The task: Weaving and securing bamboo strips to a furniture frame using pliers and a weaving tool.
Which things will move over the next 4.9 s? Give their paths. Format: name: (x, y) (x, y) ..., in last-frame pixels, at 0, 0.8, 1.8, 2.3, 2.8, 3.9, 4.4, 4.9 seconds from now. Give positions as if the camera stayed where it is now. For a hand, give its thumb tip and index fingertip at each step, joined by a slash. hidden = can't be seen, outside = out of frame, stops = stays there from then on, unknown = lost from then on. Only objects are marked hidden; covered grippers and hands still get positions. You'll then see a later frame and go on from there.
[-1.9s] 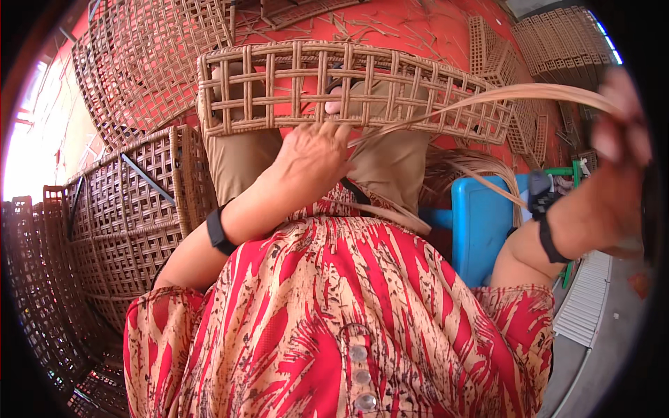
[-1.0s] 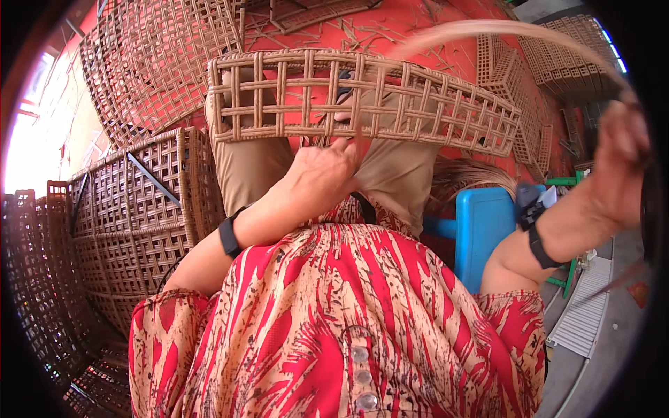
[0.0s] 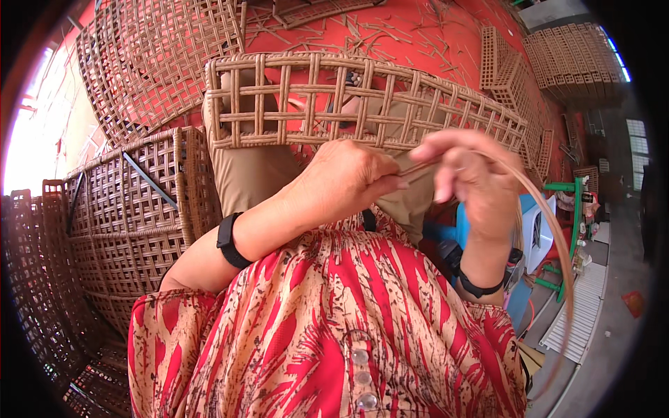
woven wicker furniture frame: (366, 101) (366, 101) (347, 9) (370, 10) (391, 16) (423, 36) (445, 28) (451, 28)
long tan weaving strips: (535, 196) (422, 204) (381, 54) (366, 20) (385, 27) (400, 34) (420, 33) (430, 29)
left hand: (396, 187)/(389, 176) (331, 188)/(318, 178) outside/(326, 2) (359, 7)/(359, 10) (375, 14)/(372, 17) (391, 15)/(398, 17) (418, 28)/(418, 30) (426, 23)/(422, 24)
right hand: (452, 149)/(429, 139) (489, 161)/(476, 140) (367, 46)/(355, 48) (379, 36)/(360, 37) (387, 41)/(374, 38) (386, 55)/(376, 50) unknown

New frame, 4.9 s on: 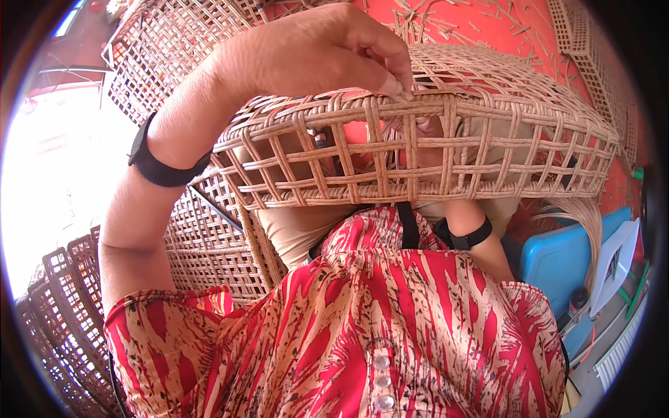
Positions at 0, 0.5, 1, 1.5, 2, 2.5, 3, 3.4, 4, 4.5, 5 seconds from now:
woven wicker furniture frame: (418, 131) (423, 134) (423, 143) (437, 153) (429, 127) (410, 12) outside outside outside outside outside
long tan weaving strips: (406, 98) (407, 101) (409, 107) (403, 164) (398, 198) (392, 139) outside outside outside outside outside
left hand: (393, 90)/(388, 89) (386, 92)/(395, 93) (404, 89)/(392, 68) (399, 118)/(393, 105) (378, 103)/(376, 65) outside unknown

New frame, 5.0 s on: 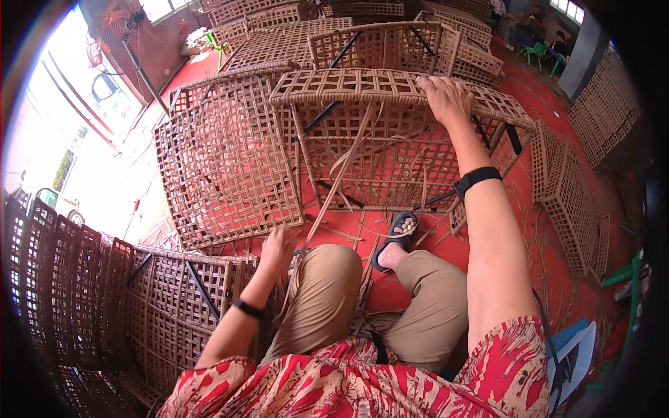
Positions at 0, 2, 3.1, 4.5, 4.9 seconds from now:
woven wicker furniture frame: (392, 131) (394, 140) (405, 167) (393, 158) (393, 158)
long tan weaving strips: (341, 172) (358, 170) (338, 220) (327, 207) (353, 240)
long tan weaving strips: hidden hidden hidden (453, 183) (436, 178)
left hand: (295, 242)/(289, 230) (333, 213)/(333, 211) (361, 166)/(365, 159) (355, 154)/(351, 154) (374, 204)/(375, 199)
right hand: (421, 79)/(433, 77) (421, 98)/(432, 89) (447, 164)/(451, 150) (455, 181)/(454, 178) (449, 170)/(445, 166)

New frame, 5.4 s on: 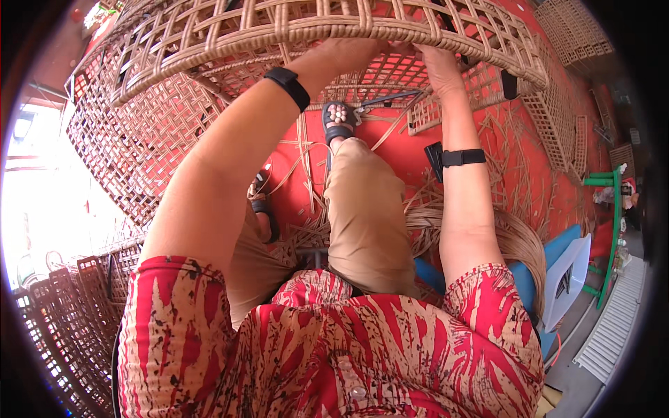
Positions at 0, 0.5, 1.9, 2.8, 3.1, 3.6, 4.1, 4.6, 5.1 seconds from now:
long tan weaving strips: (397, 120) (385, 121) (480, 132) outside outside outside (477, 374) (553, 392) hidden
left hand: (376, 53)/(391, 38) (352, 23)/(365, 14) (438, 137)/(436, 125) outside/(471, 376) unknown
right hand: (410, 34)/(403, 36) (360, 66)/(364, 59) (530, 126)/(517, 109) unknown

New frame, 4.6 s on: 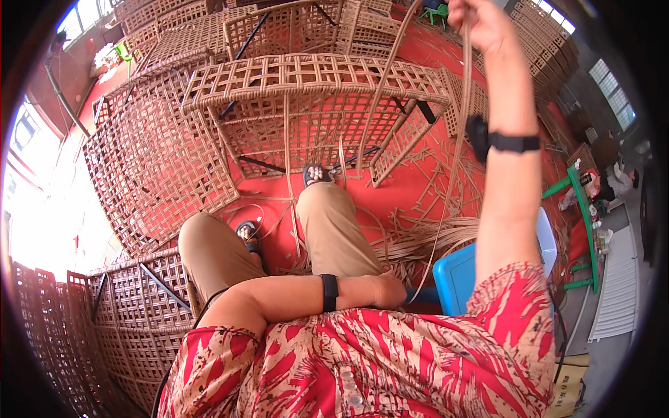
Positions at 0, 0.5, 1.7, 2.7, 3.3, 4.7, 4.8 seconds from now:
woven wicker furniture frame: (314, 110) (314, 110) (314, 110) (346, 174) (363, 146) (376, 155) (378, 156)
long tan weaving strips: (460, 136) (431, 76) (423, 94) hidden hidden (376, 132) (376, 133)
left hand: (390, 308)/(390, 304) (389, 211)/(390, 191) (349, 98)/(343, 92) (312, 167)/(311, 152) (364, 128)/(360, 130) (363, 128)/(363, 124) (365, 129)/(366, 123)
right hand: outside outside (426, 90)/(420, 85) (370, 157)/(363, 153) unknown

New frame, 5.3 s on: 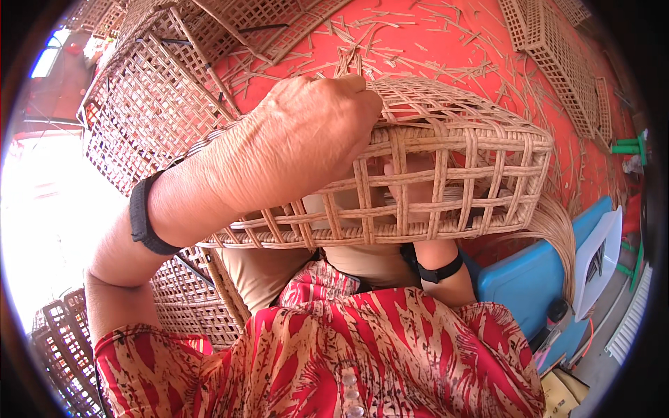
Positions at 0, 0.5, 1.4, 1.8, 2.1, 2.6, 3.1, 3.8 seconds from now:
woven wicker furniture frame: (395, 172) (395, 173) (377, 190) (358, 199) (355, 208) (351, 203) (350, 197) (353, 236)
long tan weaving strips: (385, 123) (385, 128) (387, 139) (374, 169) (403, 196) (360, 153) (352, 141) hidden
left hand: (342, 133)/(346, 122) (354, 134)/(376, 113) (366, 130)/(377, 120) (372, 164)/(383, 156) (394, 184)/(393, 178) (362, 151)/(370, 132) (340, 154)/(366, 131) (372, 200)/(413, 174)

